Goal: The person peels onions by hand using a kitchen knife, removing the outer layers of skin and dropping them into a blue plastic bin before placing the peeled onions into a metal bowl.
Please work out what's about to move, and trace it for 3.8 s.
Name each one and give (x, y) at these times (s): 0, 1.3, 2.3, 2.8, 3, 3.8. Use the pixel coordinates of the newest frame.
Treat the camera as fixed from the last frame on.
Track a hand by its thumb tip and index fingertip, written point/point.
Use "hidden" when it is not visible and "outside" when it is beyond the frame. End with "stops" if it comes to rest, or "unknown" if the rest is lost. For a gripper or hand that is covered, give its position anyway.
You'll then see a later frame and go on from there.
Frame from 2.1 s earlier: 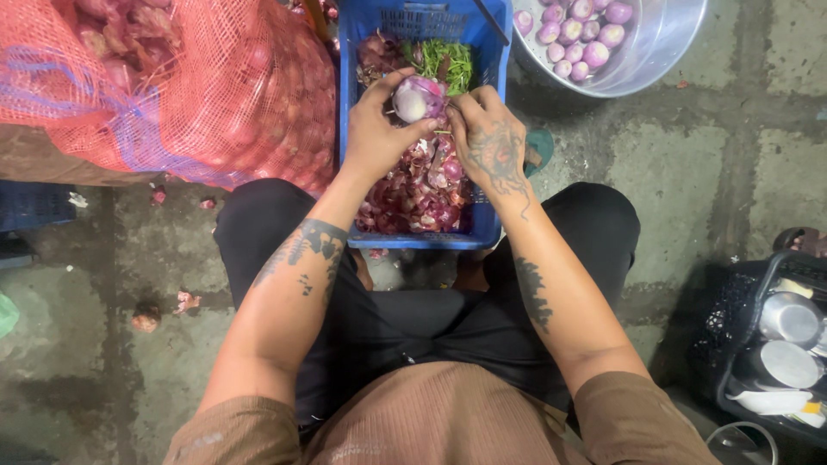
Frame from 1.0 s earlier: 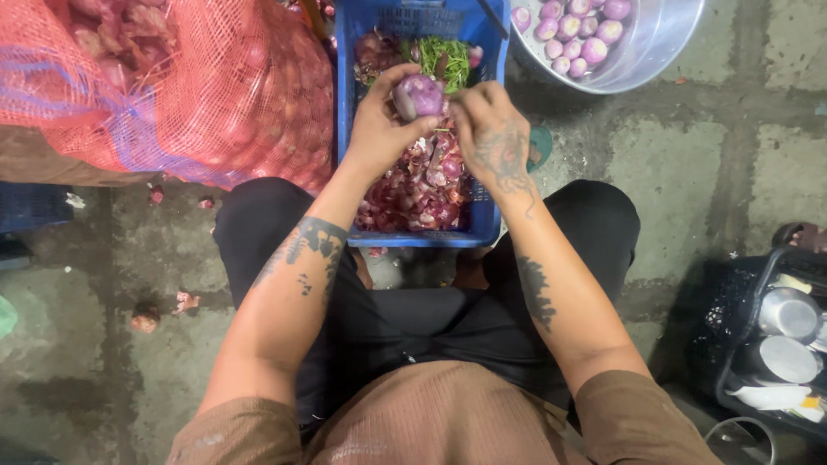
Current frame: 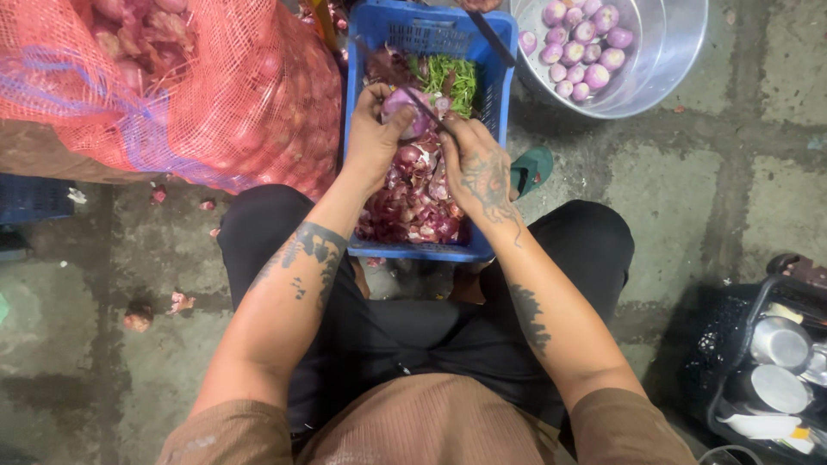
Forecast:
long kitchen knife: (408, 93) (425, 89) (471, 64) (447, 73) (452, 68) (612, 102)
purple peeled onion: (407, 112) (416, 119) (424, 122) (417, 113) (446, 130) outside
left hand: (414, 109)/(396, 92) (420, 113)/(413, 91) (430, 133)/(427, 98) (417, 125)/(414, 93) (434, 128)/(432, 113) (176, 30)/(181, 41)
right hand: (447, 134)/(448, 121) (454, 125)/(455, 114) (464, 115)/(471, 101) (456, 125)/(474, 94) (450, 145)/(456, 118) (618, 62)/(604, 63)

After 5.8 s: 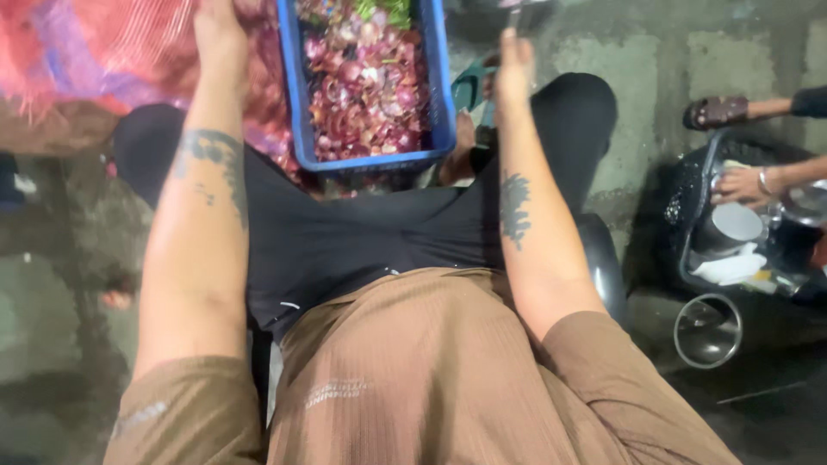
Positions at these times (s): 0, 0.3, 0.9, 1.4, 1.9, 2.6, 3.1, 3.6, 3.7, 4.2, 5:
long kitchen knife: (512, 18) (512, 11) (488, 12) outside (334, 3) (349, 16) (333, 25) (339, 31) (338, 33) (335, 30) (311, 11)
red onion: hidden (270, 36) (304, 59) (350, 48) (348, 60) (355, 62) (353, 74) (353, 76) (353, 76) (354, 78) (348, 70)
right hand: (512, 30)/(505, 41) (500, 43)/(495, 55) (478, 65)/(476, 57) (360, 87)/(385, 39) (345, 98)/(369, 27) (358, 99)/(365, 39) (361, 111)/(357, 41) (361, 112)/(361, 50) (361, 111)/(364, 51) (362, 110)/(370, 55) (359, 105)/(368, 52)

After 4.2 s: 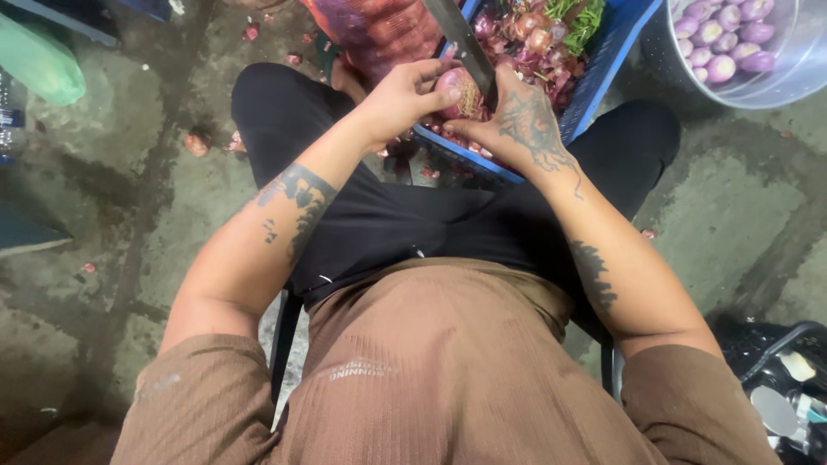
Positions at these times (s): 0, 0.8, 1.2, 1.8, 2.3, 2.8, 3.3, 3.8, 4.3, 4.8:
long kitchen knife: (465, 45) (453, 17) (464, 11) (456, 18) (478, 38) (499, 47) (471, 14) (474, 22) (467, 5) (474, 43)
red onion: (457, 94) (456, 85) (466, 88) (462, 68) (462, 56) (425, 55) (453, 95) (460, 86) (460, 77) (461, 78)
left hand: (453, 94)/(462, 64) (454, 95)/(456, 57) (463, 96)/(467, 54) (468, 73)/(462, 30) (450, 64)/(458, 26) (419, 43)/(429, 37) (454, 101)/(465, 67) (462, 94)/(467, 56) (464, 85)/(469, 49) (464, 92)/(464, 60)
right hand: (449, 128)/(484, 83) (449, 121)/(483, 79) (446, 118)/(491, 70) (462, 101)/(490, 111) (448, 115)/(461, 116) (453, 129)/(485, 115) (432, 121)/(484, 79) (451, 118)/(488, 115) (450, 110)/(498, 92) (452, 112)/(492, 102)

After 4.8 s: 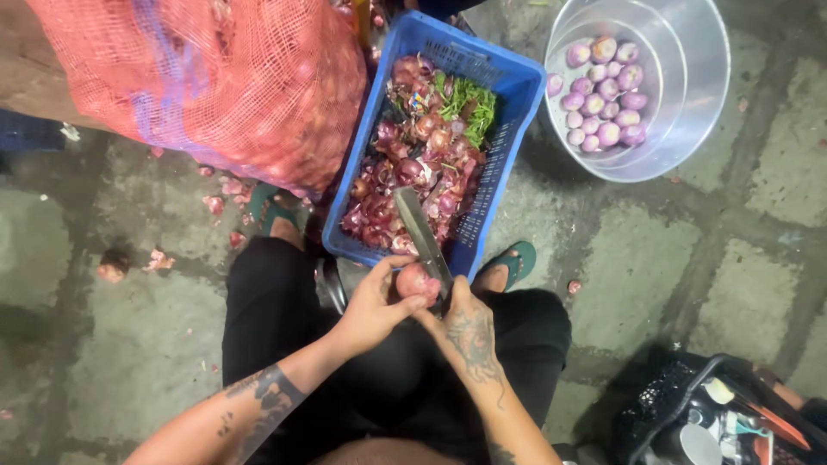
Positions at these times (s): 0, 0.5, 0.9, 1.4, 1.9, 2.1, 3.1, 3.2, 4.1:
long kitchen knife: (424, 240) (440, 244) (422, 237) (450, 197) (442, 215) (438, 214) (456, 236) stops
red onion: (417, 284) (429, 295) (420, 293) (433, 269) (433, 282) (434, 287) (433, 278) (429, 276) (408, 261)
left hand: (423, 301)/(417, 263) (431, 306)/(431, 265) (427, 317)/(427, 270) (434, 286)/(435, 240) (436, 299)/(441, 254) (440, 302)/(443, 255) (421, 297)/(427, 244) (426, 294)/(423, 242) (390, 262)/(411, 240)
right hand: (412, 309)/(449, 294) (420, 312)/(460, 292) (417, 320)/(459, 298) (425, 296)/(472, 270) (418, 308)/(471, 288) (422, 304)/(473, 289) (422, 301)/(431, 285) (419, 309)/(428, 291) (457, 303)/(452, 301)

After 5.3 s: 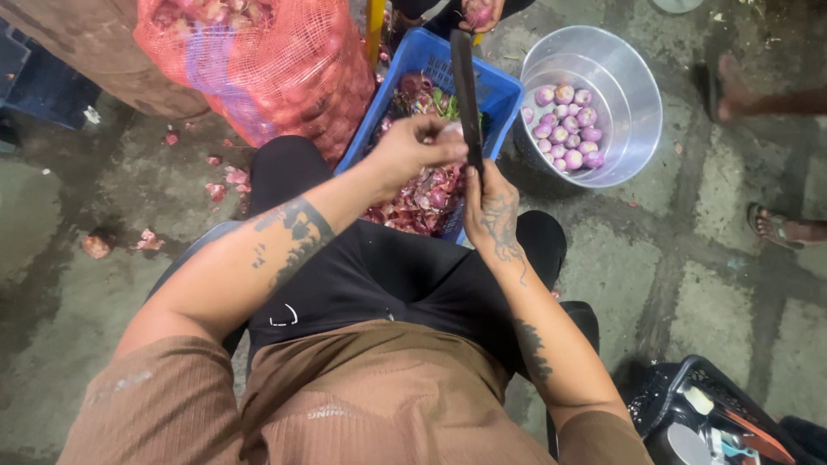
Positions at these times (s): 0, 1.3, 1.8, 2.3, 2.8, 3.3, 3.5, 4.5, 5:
long kitchen knife: (467, 101) (508, 88) (515, 94) (452, 100) (509, 89) (507, 86) (525, 88) (447, 100) (469, 90)
red onion: (447, 138) (465, 143) (451, 134) (444, 131) (453, 144) (454, 141) (453, 152) (442, 128) (444, 130)
left hand: (459, 148)/(456, 125) (445, 147)/(443, 106) (449, 152)/(449, 113) (451, 149)/(436, 115) (455, 164)/(449, 128) (452, 165)/(452, 125) (446, 169)/(455, 135) (442, 148)/(443, 109) (445, 150)/(447, 110)
right hand: (471, 168)/(469, 169) (468, 167)/(482, 143) (484, 152)/(496, 147) (475, 161)/(475, 155) (473, 160)/(484, 147) (483, 154)/(496, 137) (476, 151)/(484, 144) (469, 165)/(470, 152) (479, 157)/(479, 148)

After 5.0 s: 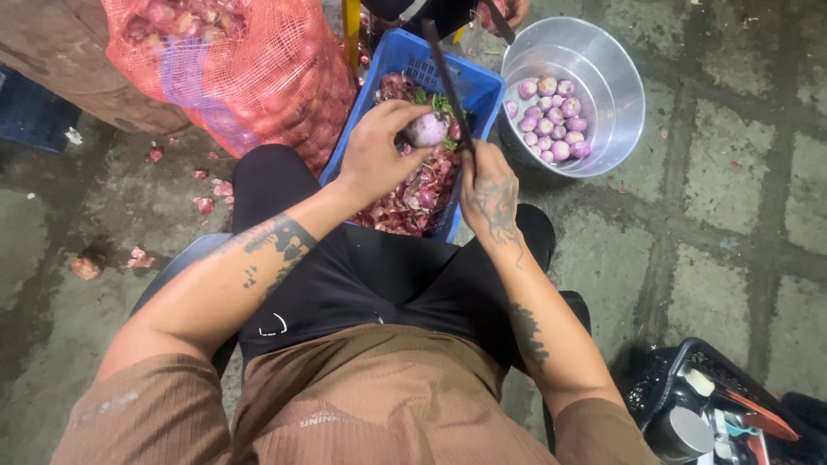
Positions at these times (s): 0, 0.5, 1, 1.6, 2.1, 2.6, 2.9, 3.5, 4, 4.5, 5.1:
long kitchen knife: (450, 88) (441, 94) (449, 90) (451, 91) (490, 85) (475, 86) (490, 80) (501, 79) (441, 105) stops
red onion: (426, 129) (427, 130) (428, 129) (433, 137) (439, 157) (436, 158) (440, 146) (434, 136) (437, 141) stops
left hand: (429, 149)/(428, 109) (423, 150)/(427, 110) (433, 149)/(420, 112) (436, 158)/(425, 121) (431, 171)/(440, 139) (428, 170)/(440, 141) (432, 167)/(438, 127) (431, 161)/(438, 117) (425, 158)/(436, 118) stops
right hand: (465, 154)/(464, 146) (463, 157)/(463, 149) (465, 156)/(464, 150) (464, 153)/(466, 143) (461, 148)/(464, 148) (458, 156)/(463, 149) (474, 143)/(477, 140) (471, 146)/(480, 140) (467, 151)/(468, 138) (465, 155)/(466, 141) (466, 156)/(466, 148)

